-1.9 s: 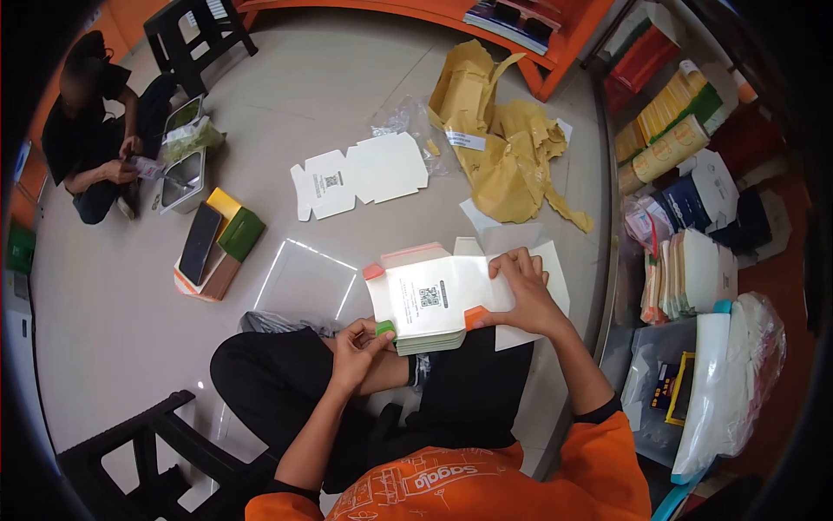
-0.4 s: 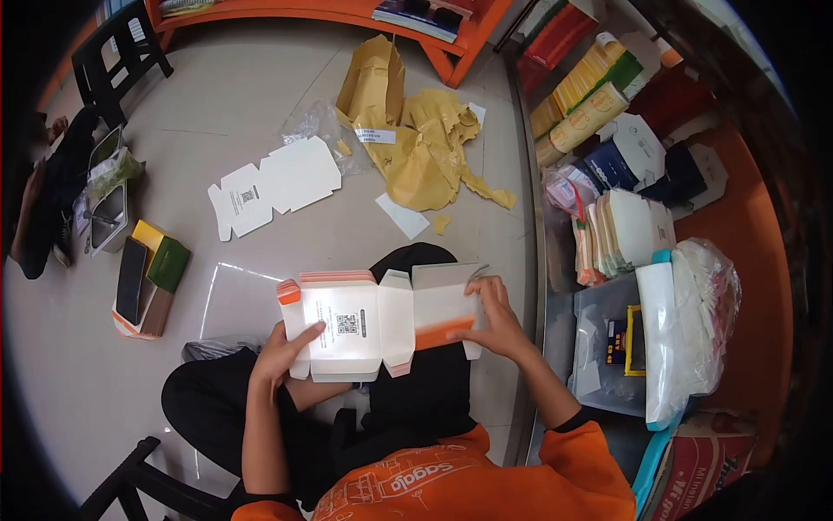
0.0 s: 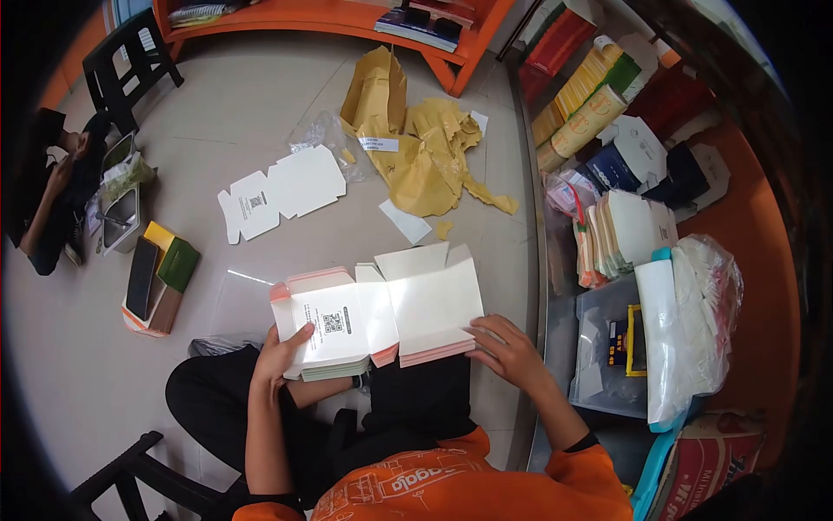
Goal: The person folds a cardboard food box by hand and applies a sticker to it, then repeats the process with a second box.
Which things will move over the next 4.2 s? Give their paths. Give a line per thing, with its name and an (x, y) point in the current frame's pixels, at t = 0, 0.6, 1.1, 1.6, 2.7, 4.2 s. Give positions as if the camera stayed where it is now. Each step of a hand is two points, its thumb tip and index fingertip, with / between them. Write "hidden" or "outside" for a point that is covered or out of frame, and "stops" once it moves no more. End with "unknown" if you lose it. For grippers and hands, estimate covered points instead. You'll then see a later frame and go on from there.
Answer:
stack of flat cardboard box blanks: (380, 320) (385, 343) (376, 309) (368, 303) (264, 248) (233, 242)
orange, green and white cardboard food box: (380, 310) (382, 340) (375, 308) (367, 300) (272, 243) (239, 267)
left hand: (311, 326)/(309, 316) (317, 338)/(314, 325) (306, 322)/(302, 311) (302, 322)/(298, 313) (229, 269)/(200, 262) (208, 232)/(214, 236)
right hand: (473, 358)/(472, 331) (470, 297)/(478, 298) (477, 346)/(469, 323) (460, 313)/(463, 311) (315, 230)/(326, 207) (229, 273)/(230, 238)

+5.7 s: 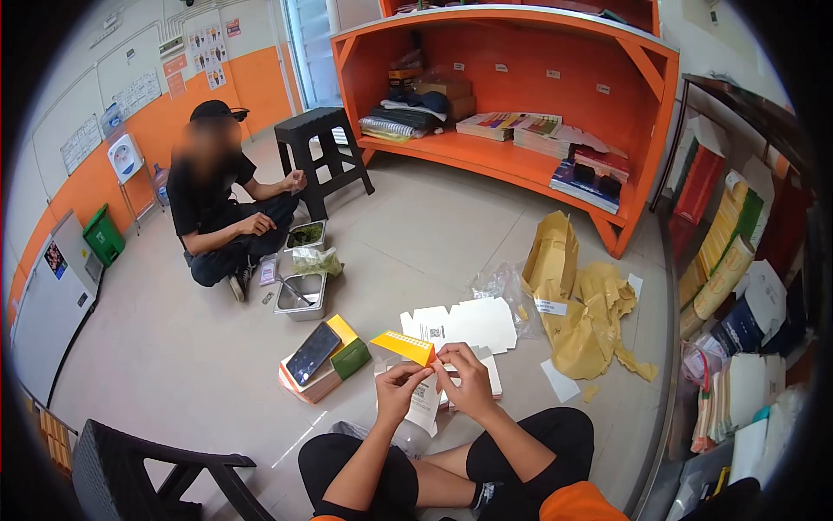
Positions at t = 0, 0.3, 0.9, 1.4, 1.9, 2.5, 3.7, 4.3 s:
orange, green and white cardboard food box: (414, 378) (416, 372) (412, 375) (433, 360) (435, 325) (415, 313) (391, 340) (389, 332)
left hand: (428, 374)/(426, 368) (428, 373)/(428, 367) (428, 371)/(426, 366) (409, 388)/(410, 385) (424, 371)/(422, 368) (437, 374)/(435, 366) (437, 369)/(437, 363) (428, 367)/(425, 358)
right hand: (438, 365)/(439, 361) (439, 368)/(439, 362) (436, 368)/(433, 359) (482, 332)/(470, 319) (454, 361)/(451, 348) (448, 362)/(455, 343) (443, 360)/(445, 360) (432, 375)/(433, 372)

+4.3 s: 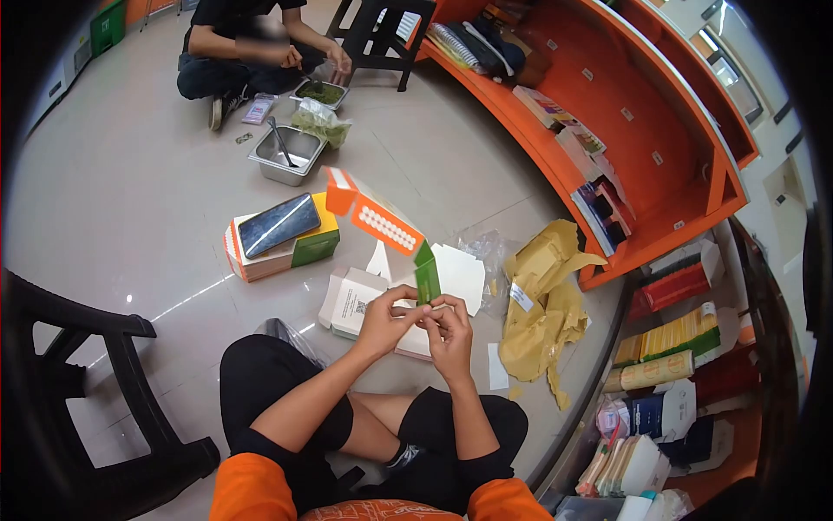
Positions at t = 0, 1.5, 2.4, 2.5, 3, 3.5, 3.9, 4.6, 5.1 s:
orange, green and white cardboard food box: (397, 247) (385, 276) (382, 293) (384, 292) (381, 298) (379, 298) (440, 304) (415, 316) (402, 309)
left hand: (425, 308)/(422, 296) (386, 262)/(387, 270) (405, 306)/(403, 292) (410, 301)/(407, 288) (392, 309)/(389, 293) (396, 318)/(393, 299) (418, 320)/(428, 321) (434, 348)/(441, 310) (422, 333)/(416, 324)
right hand: (423, 319)/(425, 316) (422, 328)/(435, 300) (431, 308)/(435, 303) (431, 309)/(435, 305) (434, 309)/(438, 310) (434, 312)/(434, 307) (495, 294)/(490, 284) (447, 310)/(451, 309) (445, 308)/(450, 301)

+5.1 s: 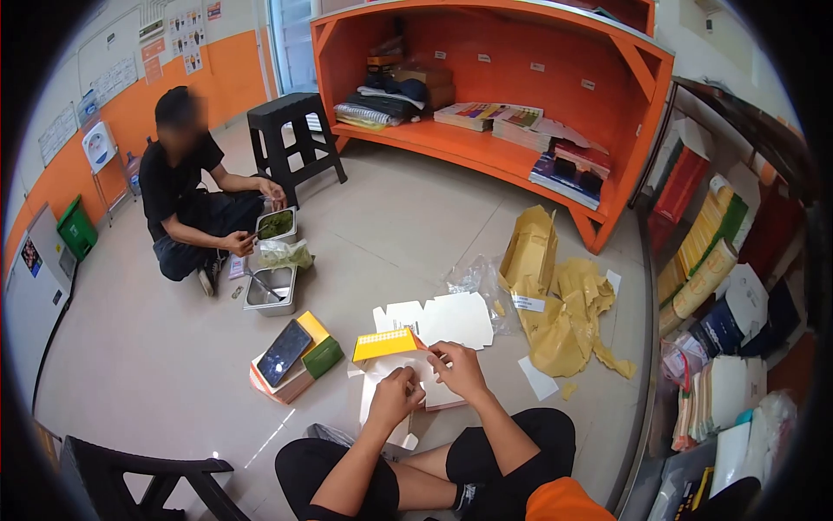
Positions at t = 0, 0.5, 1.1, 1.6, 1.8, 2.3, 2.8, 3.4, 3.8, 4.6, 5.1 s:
orange, green and white cardboard food box: (393, 378) (391, 375) (394, 388) (394, 386) (393, 388) (385, 382) (385, 380) (382, 380) (374, 377) (428, 380) (390, 389)
left hand: (422, 389)/(413, 384) (413, 375)/(407, 375) (410, 372)/(412, 367) (407, 369)/(408, 365) (407, 368)/(409, 364) (403, 369)/(404, 363) (405, 369)/(406, 363) (400, 365)/(398, 357) (374, 356)/(372, 346) (348, 348)/(350, 365) (388, 357)/(388, 353)
right hand: (428, 361)/(431, 353) (432, 357)/(433, 355) (420, 364)/(422, 361) (415, 358)/(418, 355) (414, 357)/(419, 354) (412, 358)/(417, 356) (412, 358)/(419, 357) (408, 362)/(408, 358) (411, 372)/(399, 355) (438, 348)/(444, 333) (409, 366)/(416, 363)

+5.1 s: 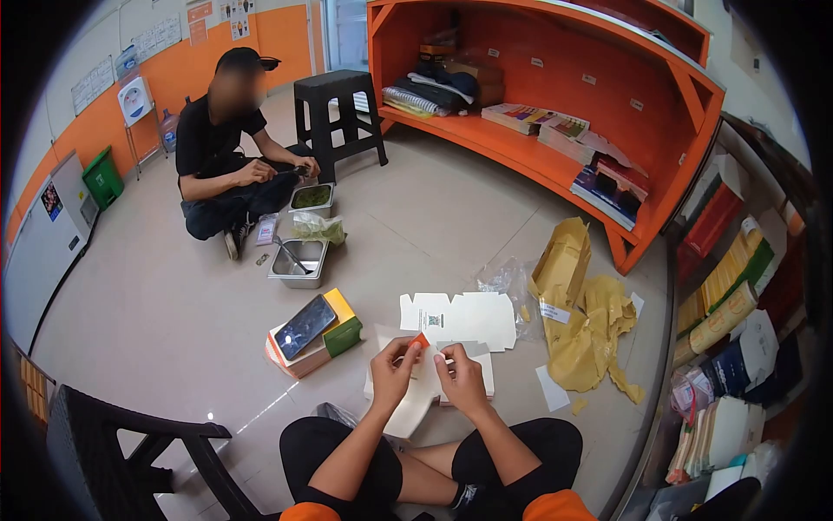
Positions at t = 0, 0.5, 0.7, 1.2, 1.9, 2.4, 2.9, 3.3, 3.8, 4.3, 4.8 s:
orange, green and white cardboard food box: (414, 379) (416, 371) (418, 348) (417, 375) (416, 352) (402, 361) (404, 374) (403, 365) (405, 361) (411, 365) (410, 355)
left hand: (418, 346)/(417, 342) (413, 345)/(415, 342) (407, 345)/(410, 343) (434, 360)/(432, 352) (434, 359)/(431, 350) (432, 361)/(432, 351) (437, 361)/(437, 352) (432, 358)/(432, 349) (433, 358)/(430, 350) (426, 355)/(419, 352) (429, 356)/(427, 349)

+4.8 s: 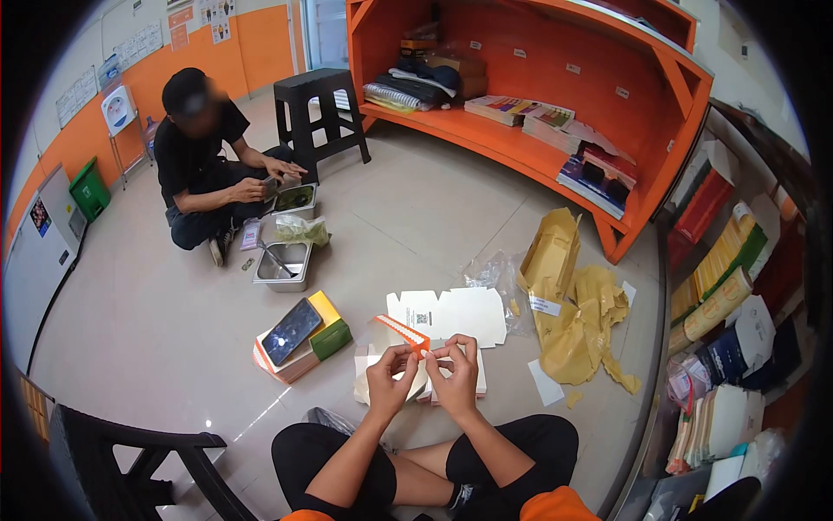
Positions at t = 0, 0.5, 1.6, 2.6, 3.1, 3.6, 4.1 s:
orange, green and white cardboard food box: (396, 357) (394, 359) (393, 364) (392, 377) (394, 373) (438, 334) (434, 316)
left hand: (415, 357)/(413, 350) (421, 360)/(422, 350) (424, 366)/(422, 354) (413, 358)/(414, 349) (414, 357)/(410, 356) (433, 401)/(429, 389) (433, 375)/(428, 372)
right hand: (428, 356)/(433, 356) (429, 355)/(434, 355) (427, 357)/(431, 357) (423, 360)/(421, 356) (430, 357)/(430, 348) (475, 326)/(455, 318) (444, 352)/(456, 332)

